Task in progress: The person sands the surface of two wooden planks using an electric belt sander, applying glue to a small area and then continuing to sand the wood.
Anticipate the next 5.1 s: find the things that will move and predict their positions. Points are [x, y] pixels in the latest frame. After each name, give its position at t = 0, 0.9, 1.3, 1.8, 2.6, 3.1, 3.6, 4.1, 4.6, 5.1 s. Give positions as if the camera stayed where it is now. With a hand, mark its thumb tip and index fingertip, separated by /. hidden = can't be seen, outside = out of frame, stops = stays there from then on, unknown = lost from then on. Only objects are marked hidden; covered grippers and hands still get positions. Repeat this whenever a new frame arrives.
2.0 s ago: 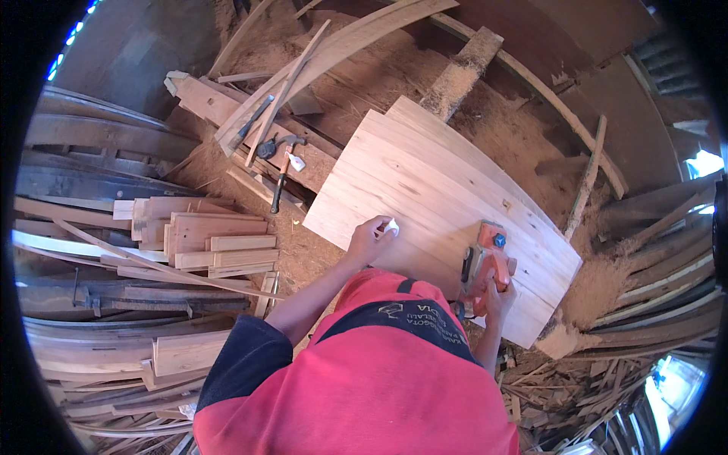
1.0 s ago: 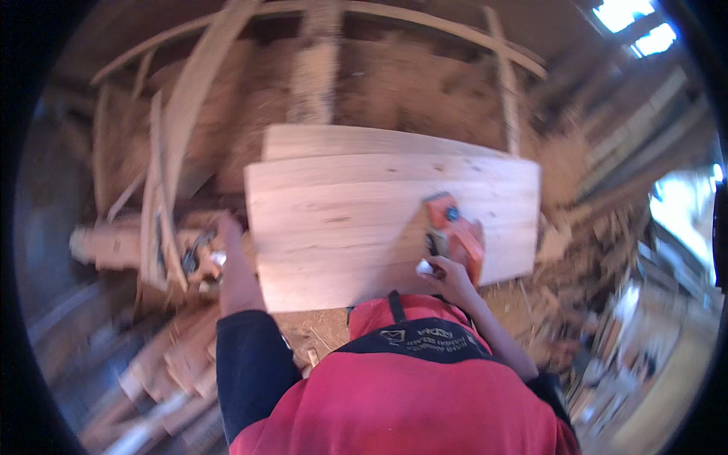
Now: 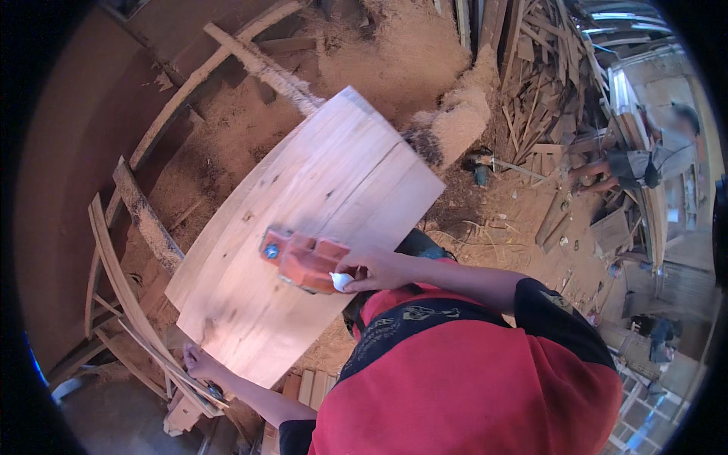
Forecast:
small white glue bottle: [341, 280] [468, 169] [477, 168] [482, 174] [484, 178] [483, 178] [497, 182] [506, 178] [445, 150] [368, 190]
left hand: [194, 340]/[193, 338] [389, 173]/[356, 165] [413, 162]/[385, 142] [409, 150]/[384, 129] [398, 143]/[367, 130] [380, 172]/[346, 164] [375, 152]/[343, 146] [432, 148]/[402, 132] [450, 228]/[441, 221] [414, 331]/[415, 332]
right hand: [352, 292]/[342, 274] [471, 178]/[466, 165] [480, 175]/[476, 166] [485, 182]/[481, 172] [486, 185]/[483, 178] [487, 186]/[484, 180] [496, 189]/[495, 182] [505, 183]/[503, 176] [452, 158]/[448, 151] [369, 196]/[367, 192]

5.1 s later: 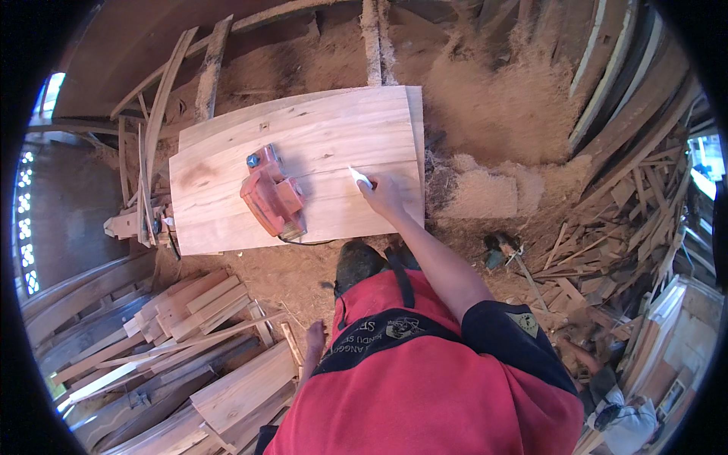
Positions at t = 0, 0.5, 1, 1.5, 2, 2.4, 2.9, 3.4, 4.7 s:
small white glue bottle: [361, 179] [352, 181] [351, 181] [354, 181] [360, 180] [367, 180] [373, 180] [372, 180] [381, 178]
left hand: [320, 319]/[322, 322] [310, 295]/[314, 296] [317, 302]/[319, 302] [317, 298]/[318, 296] [316, 295]/[318, 294] [315, 294]/[316, 293] [314, 292]/[316, 291] [314, 290]/[316, 290] [316, 286]/[316, 285]
right hand: [355, 183]/[361, 180] [349, 185]/[356, 185] [349, 184]/[357, 183] [353, 184]/[360, 185] [360, 183]/[366, 185] [365, 183]/[371, 184] [371, 183]/[377, 184] [372, 184]/[377, 183] [380, 182]/[385, 181]

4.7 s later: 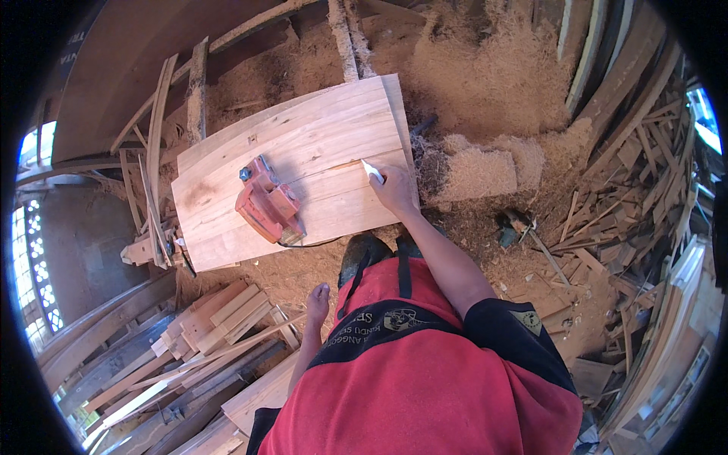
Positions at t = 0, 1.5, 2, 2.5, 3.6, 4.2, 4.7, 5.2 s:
small white glue bottle: [373, 172] [386, 170] [387, 170] [386, 170] [395, 168] [398, 167] stops
right hand: [372, 175]/[377, 174] [384, 173]/[388, 169] [385, 173]/[391, 170] [384, 173]/[390, 171] [393, 170]/[397, 164] [396, 171]/[402, 174] [399, 169]/[405, 171] [402, 168]/[406, 171]

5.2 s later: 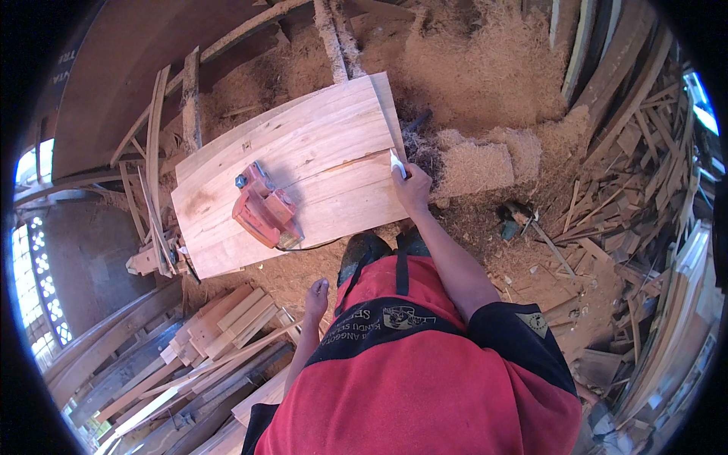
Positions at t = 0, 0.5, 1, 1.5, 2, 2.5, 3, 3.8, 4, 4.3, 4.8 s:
orange electric belt sander: [265, 207] [265, 207] [265, 207] [262, 202] [272, 196] [288, 193] [292, 193] [279, 197] [282, 197] [276, 197] [270, 203]
small white glue bottle: [398, 165] [407, 159] [299, 235] [211, 262] [205, 284] [195, 259] [196, 248] [184, 248] stops
right hand: [396, 167]/[401, 169] [405, 165]/[407, 165] [309, 237]/[301, 227] [271, 223]/[273, 200] [278, 209]/[282, 198] [297, 204]/[301, 193] [299, 208]/[308, 195] [287, 211]/[294, 199] [291, 214]/[298, 203] [285, 217]/[292, 206] [279, 228]/[285, 219]

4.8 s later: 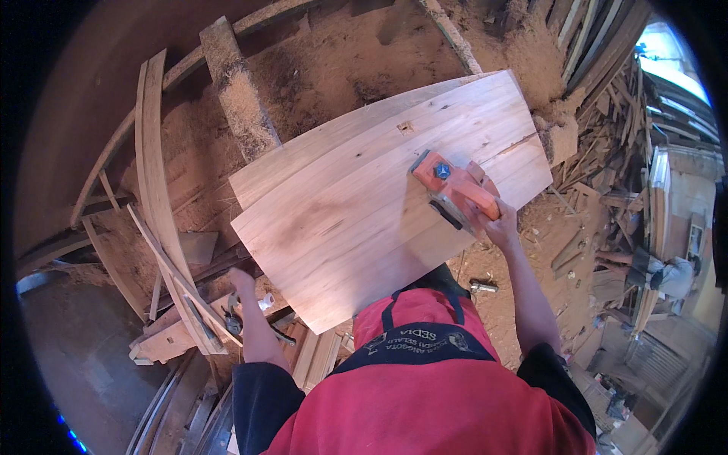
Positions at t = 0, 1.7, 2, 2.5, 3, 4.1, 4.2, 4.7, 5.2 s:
left hand: [254, 258]/[249, 258] [422, 156]/[397, 129] [420, 152]/[392, 127] [423, 142]/[396, 117] [431, 165]/[419, 133] unknown
right hand: [482, 216]/[485, 205] [497, 223]/[494, 205] [497, 221]/[494, 205] [498, 218]/[494, 204] stops

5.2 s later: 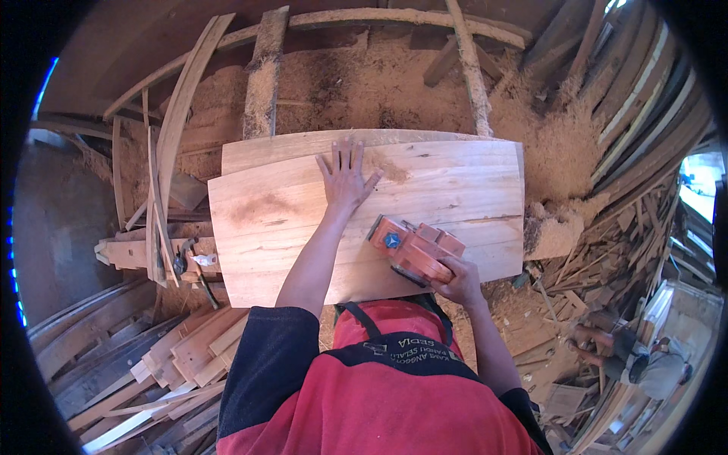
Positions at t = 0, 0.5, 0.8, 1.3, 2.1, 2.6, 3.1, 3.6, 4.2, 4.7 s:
small white glue bottle: [209, 259] [209, 259] [209, 259] [209, 259] [215, 257] [331, 208] [420, 164] [394, 161] stops
left hand: [380, 171]/[357, 141] [382, 180]/[372, 145] [386, 186]/[377, 150] [390, 183]/[379, 149] [218, 256]/[209, 257] [336, 211]/[331, 205] [313, 196]/[292, 185] stops
right hand: [432, 277]/[439, 263] [432, 279]/[437, 263] [430, 280]/[436, 264] [432, 277]/[437, 263] [438, 262]/[452, 231] [364, 211]/[360, 193] [426, 162]/[422, 161] [393, 159]/[395, 159] stops

